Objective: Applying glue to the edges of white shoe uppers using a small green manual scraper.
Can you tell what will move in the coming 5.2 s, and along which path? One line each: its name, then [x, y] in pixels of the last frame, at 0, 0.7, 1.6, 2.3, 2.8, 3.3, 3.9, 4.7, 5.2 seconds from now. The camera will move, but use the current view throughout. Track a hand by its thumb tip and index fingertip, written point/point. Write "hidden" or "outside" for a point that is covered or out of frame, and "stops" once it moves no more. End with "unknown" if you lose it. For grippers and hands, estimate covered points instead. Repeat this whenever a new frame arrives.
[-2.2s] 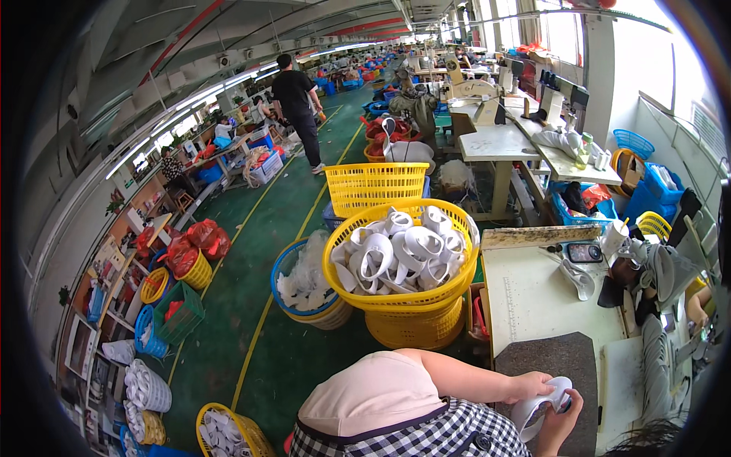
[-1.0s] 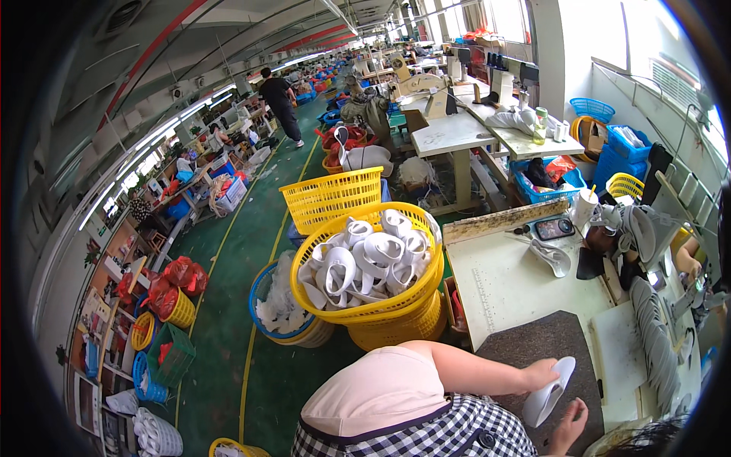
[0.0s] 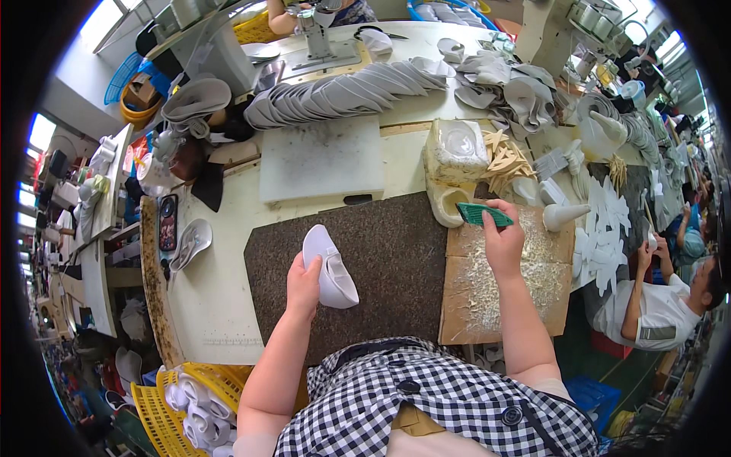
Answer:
small green glue scraper: [483, 215] [424, 244] [371, 236] [355, 274] [464, 243] [479, 200] [340, 273] [388, 288] [394, 289]
white shoe upper: [329, 267] [335, 263] [340, 235] [330, 269] [349, 283] [352, 279] [352, 276] [361, 275] [354, 274]
left hand: [318, 257]/[321, 250] [324, 254]/[324, 247] [330, 255]/[329, 238] [324, 300]/[319, 296] [325, 308]/[331, 292] [339, 297]/[319, 286] [345, 296]/[350, 295] [341, 299]/[348, 296] [333, 297]/[335, 296]
right hand: [485, 215]/[489, 205] [433, 234]/[435, 225] [371, 240]/[369, 231] [359, 268]/[358, 261] [466, 241]/[470, 233] [482, 195]/[487, 188] [349, 273]/[341, 269] [389, 288]/[378, 285] [398, 288]/[396, 283]

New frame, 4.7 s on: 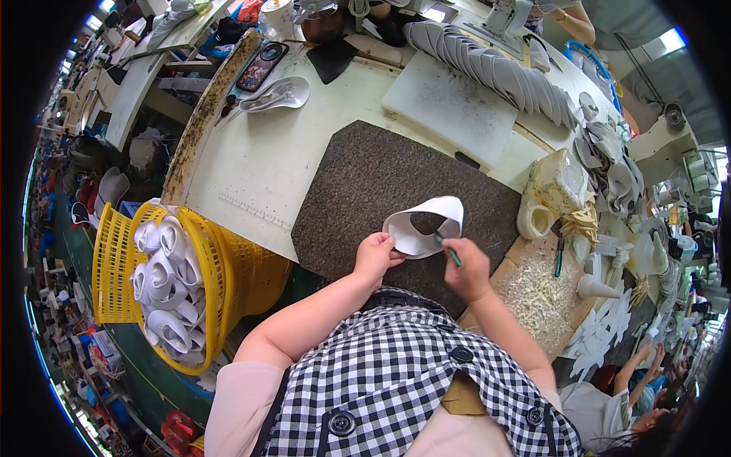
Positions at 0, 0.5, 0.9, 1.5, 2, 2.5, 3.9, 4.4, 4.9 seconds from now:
small green glue scraper: [450, 251] [457, 255] [554, 240] [549, 238] [547, 245] [514, 242] [468, 234] [460, 232] [453, 222]
white shoe upper: [423, 227] [419, 222] [428, 224] [454, 177] [464, 166] [450, 212] [441, 196] [439, 198] [406, 206]
left hand: [391, 236]/[397, 238] [388, 230]/[388, 231] [417, 175]/[419, 197] [444, 179]/[452, 189] [455, 134]/[465, 152] [435, 224]/[444, 218] [417, 194]/[437, 187] [400, 195]/[424, 189] [370, 212]/[394, 212]
right hand: [448, 252]/[446, 244] [460, 257]/[463, 251] [559, 240]/[563, 237] [555, 236]/[559, 234] [556, 248]/[557, 246] [525, 240]/[528, 234] [474, 238]/[480, 235] [465, 232]/[474, 225] [460, 218]/[465, 212]

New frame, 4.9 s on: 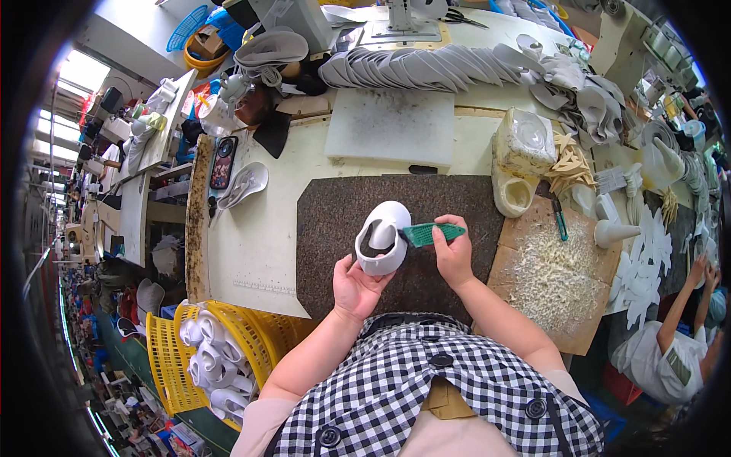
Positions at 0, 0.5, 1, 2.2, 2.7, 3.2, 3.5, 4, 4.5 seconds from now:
small green glue scraper: [432, 234] [436, 257] [529, 198] [443, 249] [452, 279] [418, 241] [449, 236] [439, 247] [406, 251]
white shoe upper: [383, 238] [390, 263] [401, 257] [405, 265] [404, 263] [404, 267] [405, 262] [398, 274] [217, 361]
left hand: [352, 257]/[374, 247] [366, 268]/[379, 265] [381, 251]/[386, 250] [380, 263]/[390, 254] [379, 260]/[389, 252] [385, 262]/[387, 255] [384, 261]/[377, 253] [387, 289]/[371, 269] [225, 377]/[224, 375]
right hand: [438, 228]/[440, 220] [439, 258]/[434, 251] [533, 194]/[536, 189] [438, 244]/[446, 238] [451, 271]/[459, 271] [424, 236]/[421, 231] [449, 234]/[446, 228] [446, 239]/[441, 232] [409, 239]/[406, 234]

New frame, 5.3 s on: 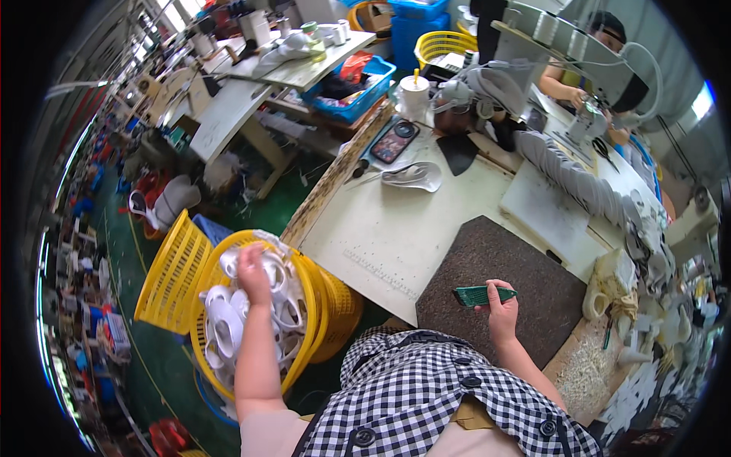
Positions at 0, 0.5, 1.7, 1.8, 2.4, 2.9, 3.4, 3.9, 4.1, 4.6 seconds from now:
small green glue scraper: [483, 296] [511, 327] [530, 302] [531, 301] [546, 318] [537, 311] [542, 353] [554, 356] [554, 354] [565, 329]
white shoe upper: [412, 176] [405, 175] [511, 318] [515, 319] [524, 317] [525, 320] [531, 323] [545, 337] [541, 338] [536, 322]
left hand: [257, 250]/[260, 249] [400, 189]/[391, 171] [508, 301]/[518, 293] [509, 306]/[520, 296] [535, 301]/[535, 298] [523, 297]/[522, 296] [530, 278]/[527, 289] [536, 316]/[536, 322] [532, 319]/[531, 318] [530, 308]/[528, 308]
right hand: [493, 286]/[490, 284] [522, 326]/[518, 322] [525, 301]/[540, 297] [527, 302]/[540, 298] [537, 316]/[553, 312] [531, 315]/[547, 306] [546, 336]/[538, 321] [551, 343]/[549, 336] [548, 343]/[545, 334] [551, 325]/[563, 313]

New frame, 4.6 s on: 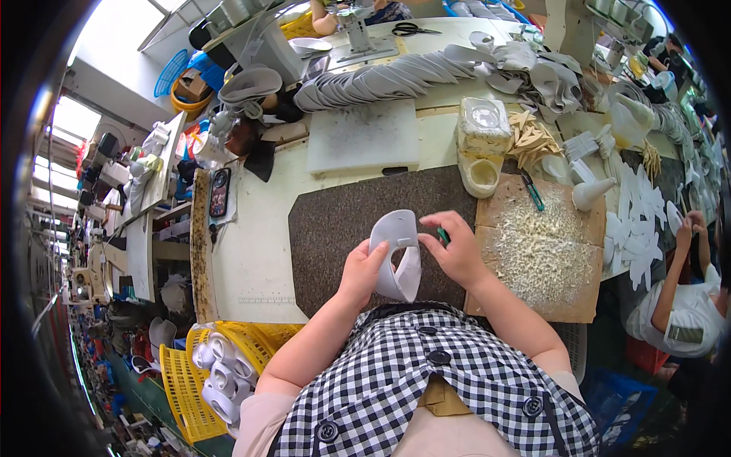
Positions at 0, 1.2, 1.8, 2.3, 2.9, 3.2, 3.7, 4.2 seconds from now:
small green glue scraper: [443, 236] [507, 232] [498, 241] [508, 191] [514, 187] [456, 209] [427, 235] [421, 225]
white shoe upper: [395, 255] [391, 261] [380, 251] [389, 221] [405, 214] [404, 214] [405, 212] [392, 231]
left hand: [385, 244]/[391, 243] [383, 247]/[386, 247] [370, 238]/[373, 237] [377, 216]/[384, 212] [392, 206]/[397, 200] [392, 205]/[396, 199] [393, 207]/[402, 199] [373, 251]/[373, 247]
right hand: [419, 245]/[427, 222] [501, 234]/[504, 228] [497, 239]/[497, 231] [510, 186]/[511, 172] [517, 174]/[516, 176] [459, 199]/[459, 198] [429, 232]/[429, 225] [421, 219]/[423, 214]

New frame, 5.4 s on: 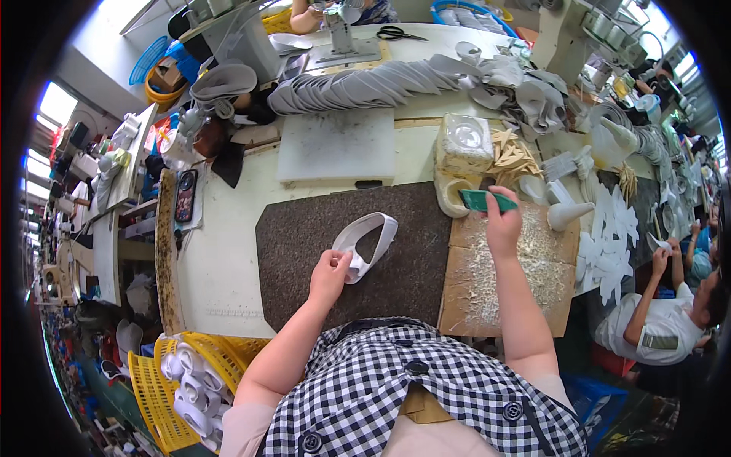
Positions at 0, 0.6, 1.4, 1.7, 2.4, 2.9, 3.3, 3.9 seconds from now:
small green glue scraper: [487, 202] [439, 210] [392, 253] [391, 270] [414, 230] [492, 204] [484, 196] [397, 222]
white shoe upper: [364, 246] [362, 243] [375, 250] [372, 250] [362, 245] [374, 219] [373, 240] [380, 250]
left hand: [349, 261]/[345, 259] [349, 261]/[336, 259] [344, 263]/[346, 262] [340, 262]/[345, 261] [329, 261]/[336, 259] [341, 190]/[365, 195] [357, 261]/[359, 252] [365, 274]/[371, 254]
right hand: [491, 194]/[492, 190] [441, 200]/[443, 194] [396, 257]/[385, 252] [394, 269]/[384, 264] [414, 233]/[413, 224] [499, 201]/[502, 194] [484, 191]/[487, 186] [399, 216]/[400, 209]

